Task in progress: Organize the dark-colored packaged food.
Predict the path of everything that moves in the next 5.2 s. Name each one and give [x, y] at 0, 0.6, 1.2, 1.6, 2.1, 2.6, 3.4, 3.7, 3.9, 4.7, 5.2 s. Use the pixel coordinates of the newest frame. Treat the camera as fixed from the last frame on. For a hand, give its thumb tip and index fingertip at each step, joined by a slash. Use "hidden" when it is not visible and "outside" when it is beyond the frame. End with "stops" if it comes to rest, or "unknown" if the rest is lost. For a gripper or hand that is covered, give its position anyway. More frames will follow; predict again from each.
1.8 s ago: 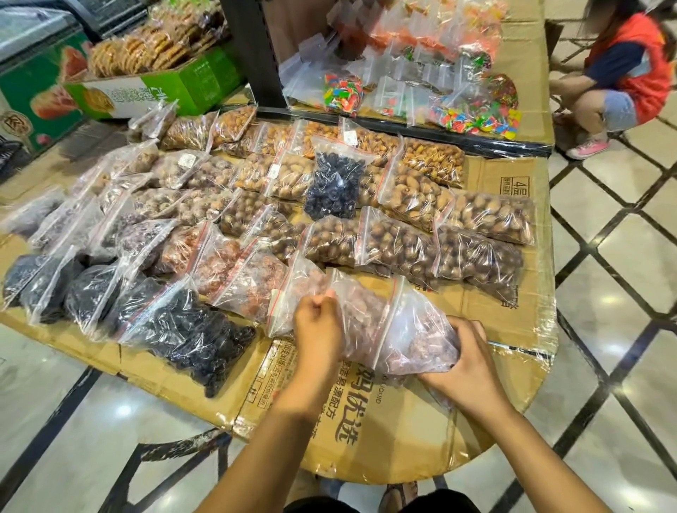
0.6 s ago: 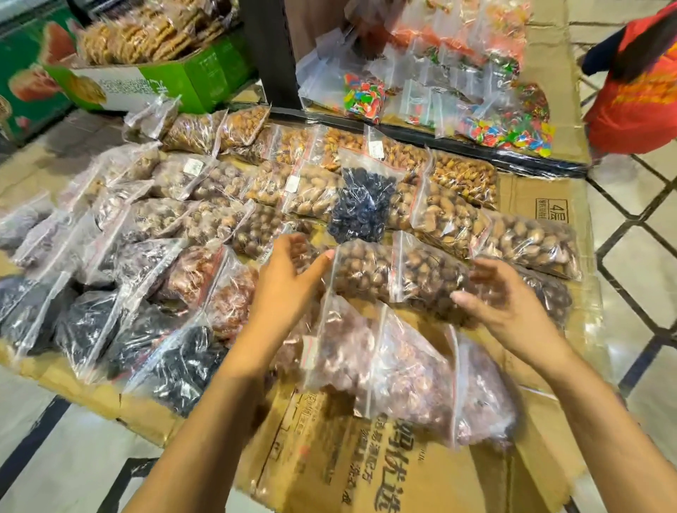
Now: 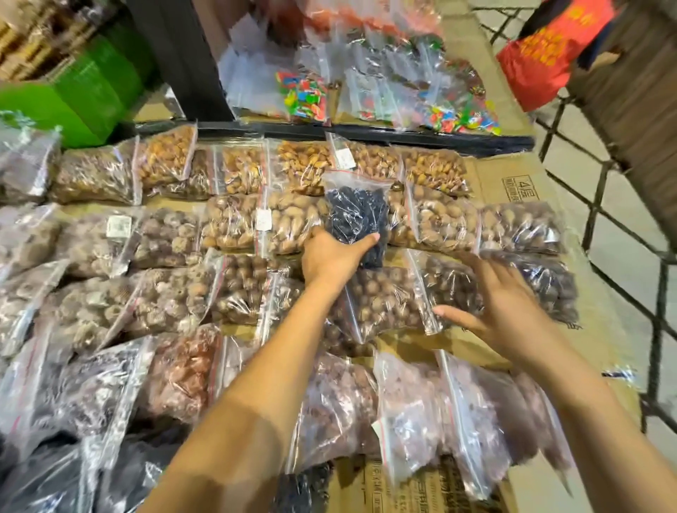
zip bag of black dried fruit: [355, 217] [451, 302] outside outside outside outside stops
zip bag of pale pink snacks: [545, 423] [545, 423] [545, 423] [545, 423] [545, 423] [545, 423] [548, 408] [551, 412] [540, 405] [562, 404] [566, 414]
zip bag of pale pink snacks: [489, 418] [489, 418] [489, 418] [489, 418] [489, 418] [489, 418] [485, 415] [481, 415] [473, 411] [519, 419] [492, 420]
zip bag of black dried fruit: outside outside outside outside outside [222, 512] stops
left hand: [379, 230]/[330, 235] [427, 332]/[414, 327] outside outside outside/[201, 494] [582, 510]/[482, 445] [480, 436]/[450, 434] [494, 422]/[462, 436] [495, 420]/[458, 438] [584, 436]/[500, 434] [480, 495]/[439, 483]
right hand: [433, 308]/[463, 255] [452, 352]/[447, 310] outside/[525, 501] outside outside/[374, 476] outside/[629, 501] [546, 404]/[509, 336] [553, 424]/[504, 385] [543, 405]/[516, 381] [502, 367]/[525, 354] [494, 425]/[432, 352]

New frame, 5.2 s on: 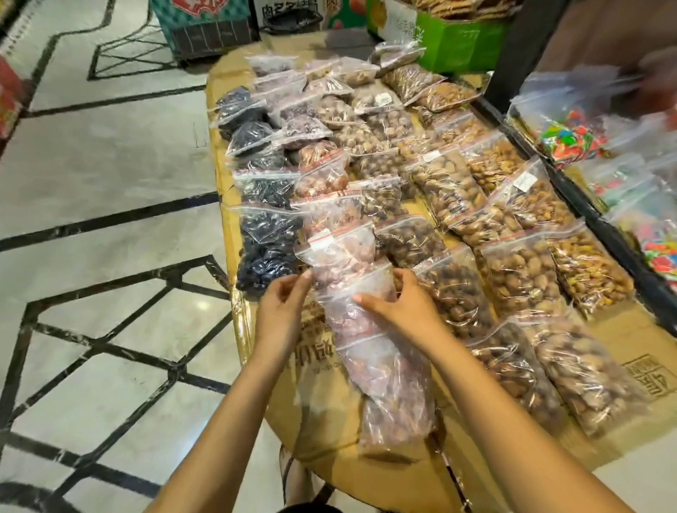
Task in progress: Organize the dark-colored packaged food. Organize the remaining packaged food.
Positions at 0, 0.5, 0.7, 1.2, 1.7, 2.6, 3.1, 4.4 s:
zip bag of black dried fruit: [269, 252] [269, 252] [269, 252] [270, 250] [271, 265] [268, 252] [238, 232] [231, 179]
zip bag of black dried fruit: [267, 193] [267, 193] [267, 193] [267, 193] [267, 193] [261, 207] [251, 200] [251, 200]
zip bag of black dried fruit: [241, 118] [241, 118] [241, 118] [241, 118] [241, 118] [241, 118] [241, 118] [233, 108]
left hand: [310, 270]/[308, 278] [342, 256]/[326, 262] [327, 253]/[317, 260] [286, 250]/[241, 235] [247, 232]/[221, 231] [255, 177]/[256, 180] [231, 141]/[242, 137] [210, 99]/[245, 93]
right hand: [354, 296]/[389, 267] [364, 294]/[389, 290] [368, 298]/[402, 287] [353, 303]/[393, 286] [318, 286]/[350, 266] [241, 264]/[298, 253] [226, 209]/[278, 199] [238, 88]/[256, 114]

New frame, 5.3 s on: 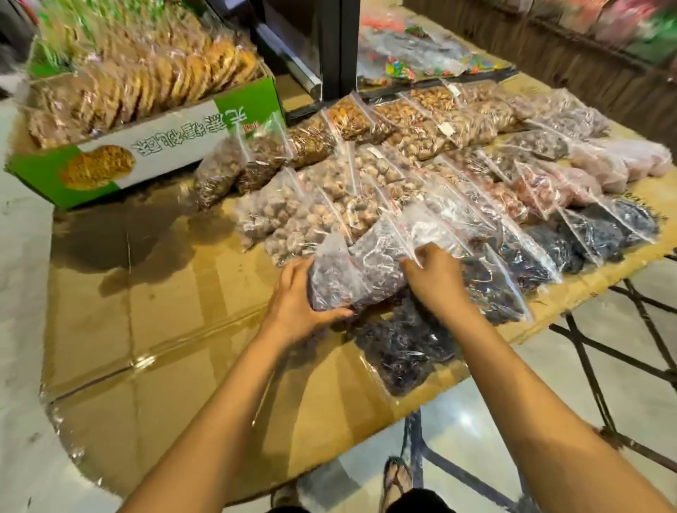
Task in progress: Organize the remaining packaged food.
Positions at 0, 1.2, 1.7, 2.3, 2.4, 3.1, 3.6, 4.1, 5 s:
zip bag of black dried fruit: [400, 351] [400, 351] [400, 351] [400, 351] [400, 351] [400, 351] [400, 351] [414, 341] [445, 321]
zip bag of black dried fruit: [439, 328] [439, 328] [439, 328] [439, 328] [439, 328] [439, 328] [439, 328] [439, 328] [506, 293]
zip bag of grey-purple dried plums: [336, 277] [340, 293] [340, 293] [340, 293] [340, 293] [340, 293] [346, 294] [338, 289] [330, 294]
zip bag of round beige dried fruit: [270, 206] [283, 200] [277, 187] [281, 192] [275, 190] [272, 196] stops
left hand: [352, 311]/[311, 255] [284, 225]/[257, 187] [278, 206]/[259, 177] [281, 209]/[247, 165] [272, 208]/[233, 174] [304, 251]/[286, 208] [344, 332]/[321, 260] [340, 323]/[303, 252] [479, 344]/[431, 282]
right hand: [404, 256]/[416, 256] [333, 176]/[357, 168] [304, 187]/[324, 169] [324, 157]/[336, 155] [316, 189]/[322, 189] [368, 208]/[374, 207] [378, 301]/[379, 296] [442, 306]/[470, 299] [512, 318]/[526, 292]

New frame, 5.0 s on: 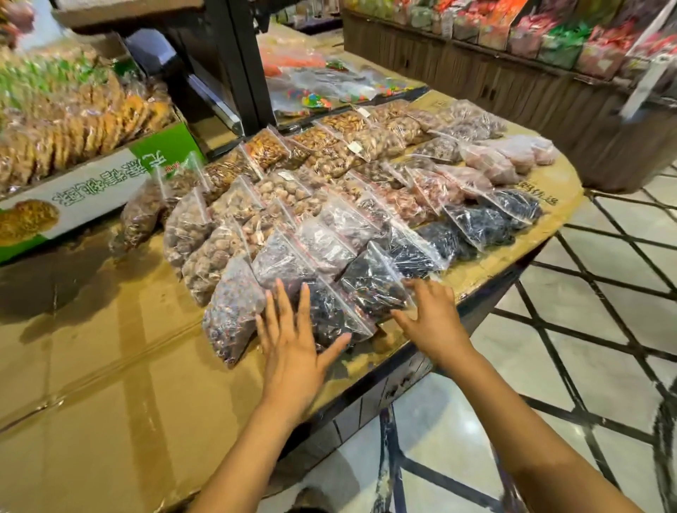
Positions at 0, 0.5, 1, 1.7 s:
zip bag of black dried fruit: [333, 317] [300, 341] stops
left hand: [344, 332]/[299, 282] [421, 279]/[379, 229] [417, 237]/[381, 206] [450, 248]/[409, 236]
right hand: [392, 306]/[406, 280] [410, 289]/[404, 258] [435, 222]/[446, 208] [442, 216]/[444, 209]

